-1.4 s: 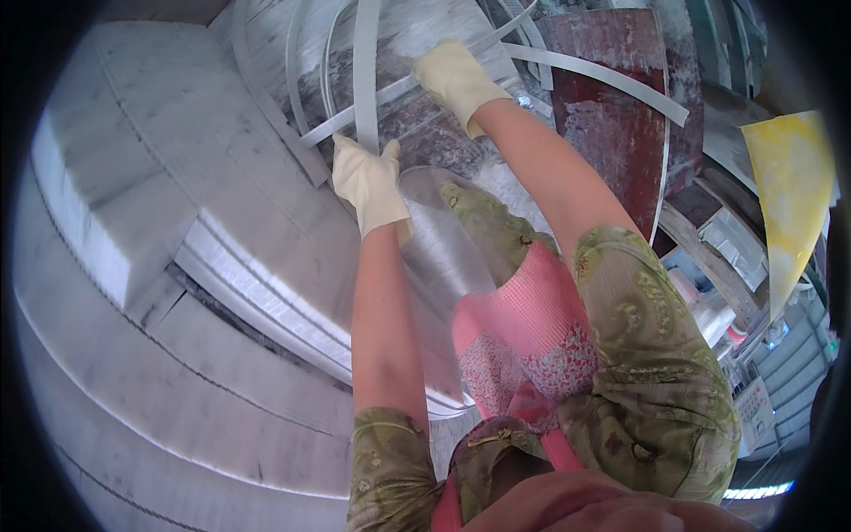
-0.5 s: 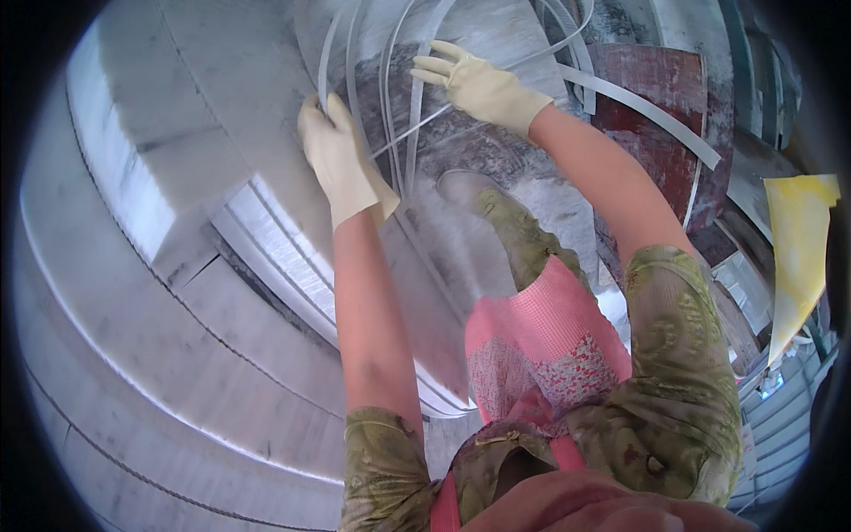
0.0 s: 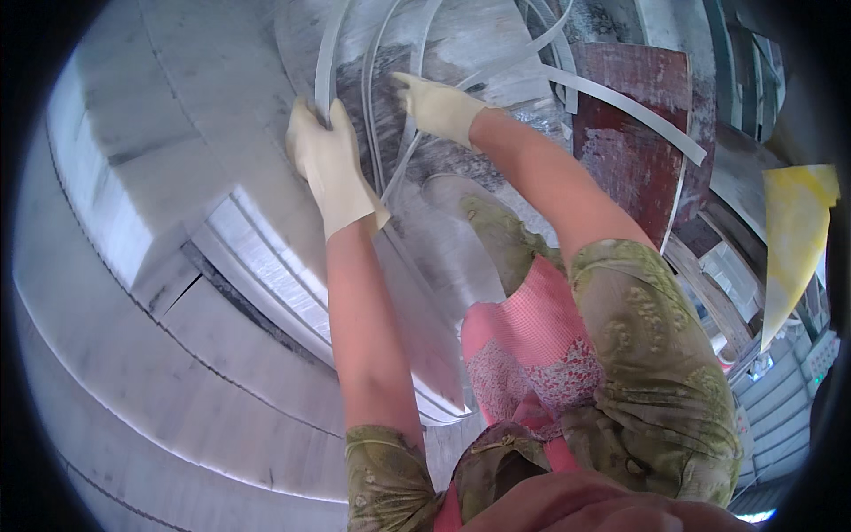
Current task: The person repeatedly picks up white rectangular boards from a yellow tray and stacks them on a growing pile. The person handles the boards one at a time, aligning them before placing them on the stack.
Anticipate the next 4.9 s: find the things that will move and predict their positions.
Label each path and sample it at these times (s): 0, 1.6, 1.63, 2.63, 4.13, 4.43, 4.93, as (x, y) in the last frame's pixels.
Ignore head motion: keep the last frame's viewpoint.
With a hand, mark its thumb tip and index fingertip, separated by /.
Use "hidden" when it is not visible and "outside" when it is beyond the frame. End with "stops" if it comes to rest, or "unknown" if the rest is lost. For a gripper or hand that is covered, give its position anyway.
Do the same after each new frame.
long white marble strip: (326, 73) outside outside (187, 383) (238, 370) (262, 413) (268, 427)
left hand: (335, 100)/(301, 100) (444, 521)/(435, 502) (439, 514)/(430, 496) (372, 456)/(346, 463) (336, 475)/(295, 480) (234, 386)/(195, 393) (235, 380)/(199, 386)

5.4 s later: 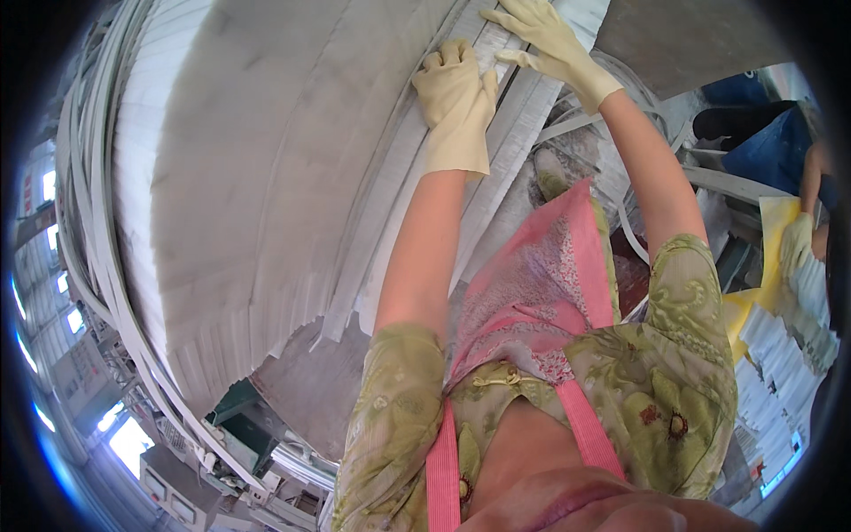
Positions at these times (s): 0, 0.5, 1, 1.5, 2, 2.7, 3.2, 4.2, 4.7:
long white marble strip: (406, 144) (409, 134) (450, 41) (452, 37) (456, 37) (465, 31) (464, 59) (381, 231) (383, 207)
left hand: (489, 73)/(463, 49) (489, 75)/(469, 51) (438, 79)/(441, 70) (435, 73)/(438, 70) (436, 67)/(434, 65) (450, 74)/(442, 61) (486, 128)/(482, 94) (352, 300)/(364, 300) (335, 287)/(349, 289)
right hand: (496, 57)/(487, 12) (488, 42)/(478, 12) (496, 47)/(480, 14) (500, 35)/(503, 23) (508, 22)/(506, 19) (529, 14)/(524, 13) (541, 29)/(526, 8) (398, 293)/(402, 297) (384, 291)/(388, 293)

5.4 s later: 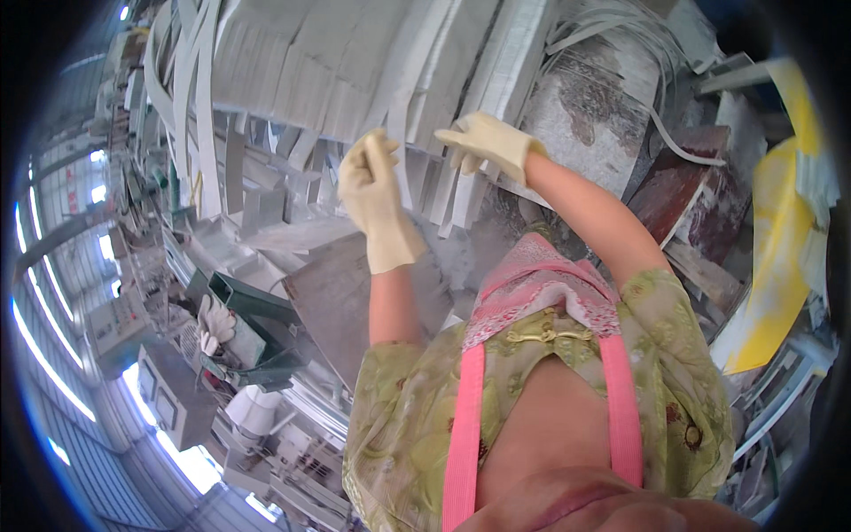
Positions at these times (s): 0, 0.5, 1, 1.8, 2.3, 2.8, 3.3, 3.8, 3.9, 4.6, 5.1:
stack of white marble tiles: hidden hidden hidden (718, 456) (733, 434) (771, 409) (731, 310) (726, 304) (728, 308) (721, 307) (740, 326)
white marble tile: hidden hidden hidden hidden hidden hidden (750, 456) (748, 437) (750, 435) (765, 419) (773, 412)
left hand: (375, 144)/(380, 144) (724, 381)/(732, 371) (748, 412)/(739, 405) (759, 427)/(756, 418) (755, 414)/(755, 406) (751, 396)/(759, 372) (737, 318)/(733, 295) (737, 310)/(730, 285) (737, 315)/(732, 291) (734, 309)/(732, 284) (749, 335)/(734, 315)
right hand: (444, 150)/(449, 158) (670, 370)/(651, 350) (674, 441)/(668, 434) (714, 449)/(733, 454) (724, 433)/(747, 433) (759, 410)/(783, 408) (735, 371)/(766, 358) (734, 433)/(752, 435) (738, 430)/(754, 433) (752, 418)/(768, 415) (776, 407)/(777, 393)

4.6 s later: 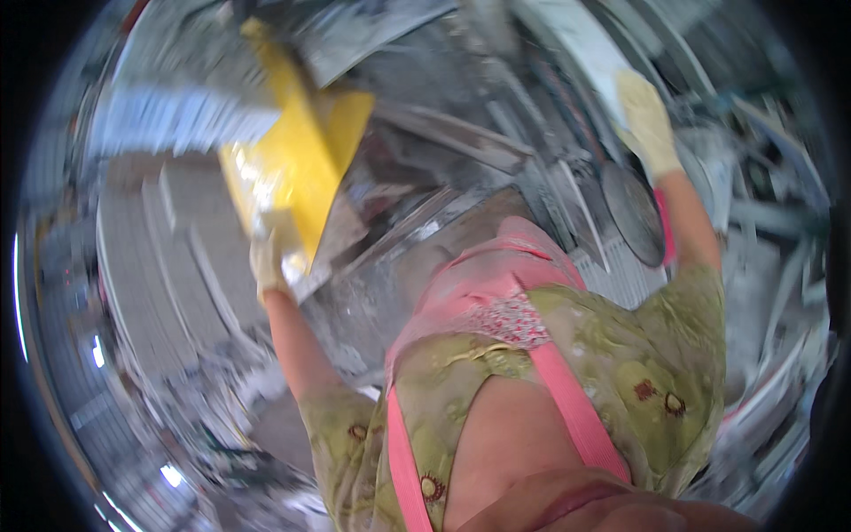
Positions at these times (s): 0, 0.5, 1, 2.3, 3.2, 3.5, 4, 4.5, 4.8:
stack of white marble tiles: (279, 235) (292, 216) (276, 205) (282, 224) (291, 206) (290, 219) (273, 193) stops
white marble tile: (614, 86) (404, 124) (288, 216) hidden hidden hidden hidden hidden hidden
white marble tile: hidden hidden hidden (572, 24) (302, 204) hidden hidden hidden hidden
white marble tile: hidden hidden hidden hidden hidden hidden outside (533, 7) (553, 26)
left hand: (274, 225)/(268, 220) (287, 211)/(294, 216) (285, 195)/(281, 201) (276, 218)/(265, 215) (273, 199)/(294, 197) (274, 193)/(283, 195) (266, 180)/(256, 191) (283, 176)/(265, 194) (279, 185)/(260, 198)
right hand: (622, 116)/(619, 77) (429, 102)/(435, 97) (298, 237)/(294, 218) (591, 60)/(570, 22) (277, 223)/(274, 197) (280, 209)/(280, 201) (468, 9)/outside outside (507, 12)/outside

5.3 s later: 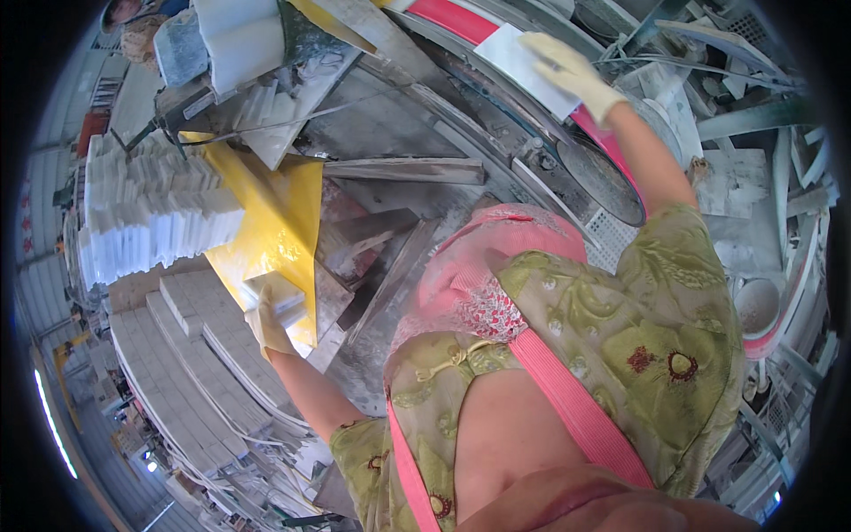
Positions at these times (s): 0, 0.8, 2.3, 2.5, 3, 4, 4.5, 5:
stack of white marble tiles: (274, 298) (276, 300) (286, 266) (282, 265) (287, 279) (291, 302) (295, 294) (284, 330)
left hand: (266, 285)/(262, 294) (266, 286)/(260, 296) (285, 252)/(272, 282) (290, 246)/(270, 283) (309, 276)/(271, 273) (319, 291)/(281, 337) (304, 294)/(276, 308) (272, 338)/(270, 321)
right hand: (535, 74)/(517, 45) (541, 76)/(519, 43) (274, 270)/(271, 255) (274, 264)/(272, 253) (275, 260)/(273, 252) (272, 286)/(270, 281) (273, 294)/(268, 290) (276, 298)/(270, 285)

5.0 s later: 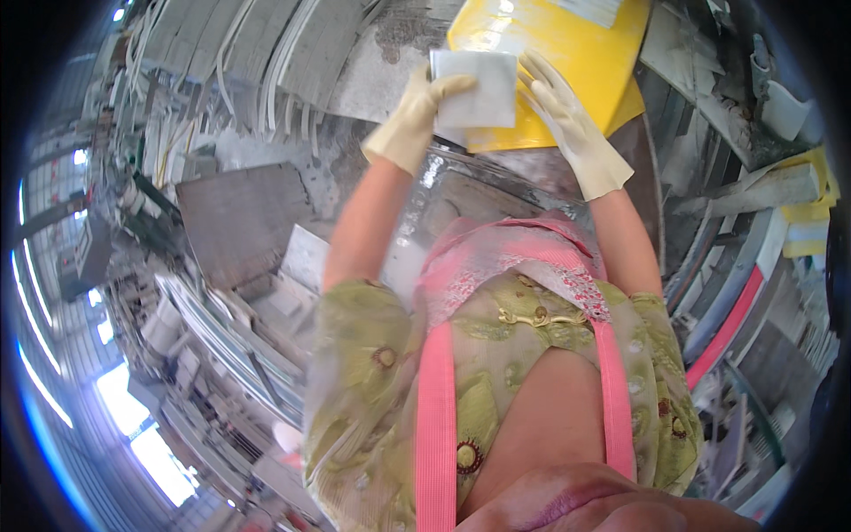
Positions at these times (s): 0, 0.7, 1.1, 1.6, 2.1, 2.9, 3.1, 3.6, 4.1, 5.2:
stack of white marble tiles: (475, 89) (350, 98) (295, 87) (259, 71) (253, 45) outside outside outside outside hidden
left hand: (475, 82)/(474, 62) (319, 100)/(350, 81) (283, 92)/(310, 78) (242, 73)/(267, 63) (243, 46)/(264, 39) outside stops
right hand: (533, 81)/(525, 57) (336, 60)/(337, 51) (289, 100)/(289, 56) (262, 61)/(276, 47) (243, 38)/(264, 30) outside outside outside stops

